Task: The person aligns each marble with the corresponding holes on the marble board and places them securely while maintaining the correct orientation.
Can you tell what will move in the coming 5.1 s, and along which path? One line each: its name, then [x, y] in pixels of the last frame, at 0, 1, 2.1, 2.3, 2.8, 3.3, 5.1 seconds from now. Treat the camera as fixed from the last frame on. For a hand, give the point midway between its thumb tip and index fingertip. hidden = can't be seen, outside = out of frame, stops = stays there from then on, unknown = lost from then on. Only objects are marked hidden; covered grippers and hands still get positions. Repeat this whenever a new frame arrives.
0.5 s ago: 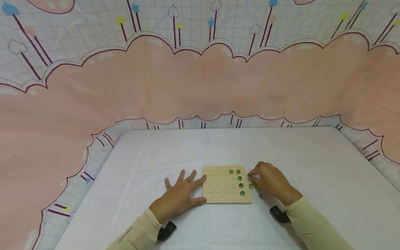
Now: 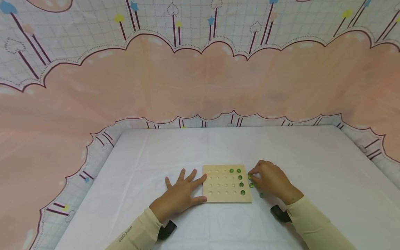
yellow-green glass marble: [251, 176] [246, 174] [232, 176] stops
right hand: [246, 177] [241, 175] [229, 176] [228, 177] [228, 179] [228, 179] [249, 173]

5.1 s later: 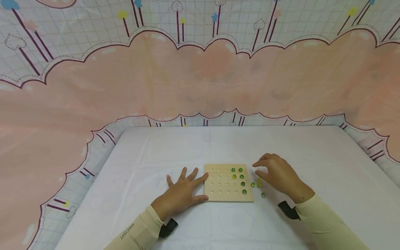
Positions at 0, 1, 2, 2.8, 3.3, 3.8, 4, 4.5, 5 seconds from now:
yellow-green glass marble: [259, 181] [259, 179] [260, 179] [257, 176] [249, 176] [240, 178] [238, 180] stops
right hand: [251, 171] [255, 180] [255, 181] [253, 179] [244, 178] [235, 180] [233, 183] stops

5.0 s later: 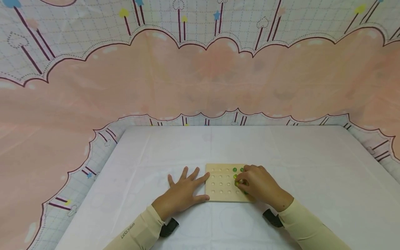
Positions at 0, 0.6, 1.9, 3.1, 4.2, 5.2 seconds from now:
yellow-green glass marble: [254, 186] [254, 186] [254, 186] [254, 185] [252, 182] [237, 190]
right hand: [233, 185] [234, 184] [249, 180] [250, 186] [249, 183] [233, 193]

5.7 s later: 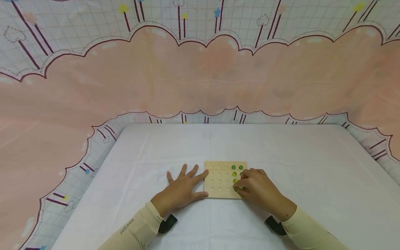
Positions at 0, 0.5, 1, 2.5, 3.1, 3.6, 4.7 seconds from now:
yellow-green glass marble: hidden hidden hidden [259, 183] [259, 182] [249, 180] [228, 189]
right hand: [232, 191] [232, 191] [241, 182] [254, 184] [254, 183] [245, 182] [224, 191]

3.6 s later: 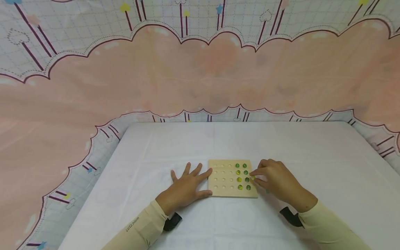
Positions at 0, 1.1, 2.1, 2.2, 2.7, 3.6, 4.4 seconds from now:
yellow-green glass marble: [252, 178] [231, 187] stops
right hand: [249, 180] [228, 189] [228, 187] [229, 186] [244, 183] [262, 192] [261, 192]

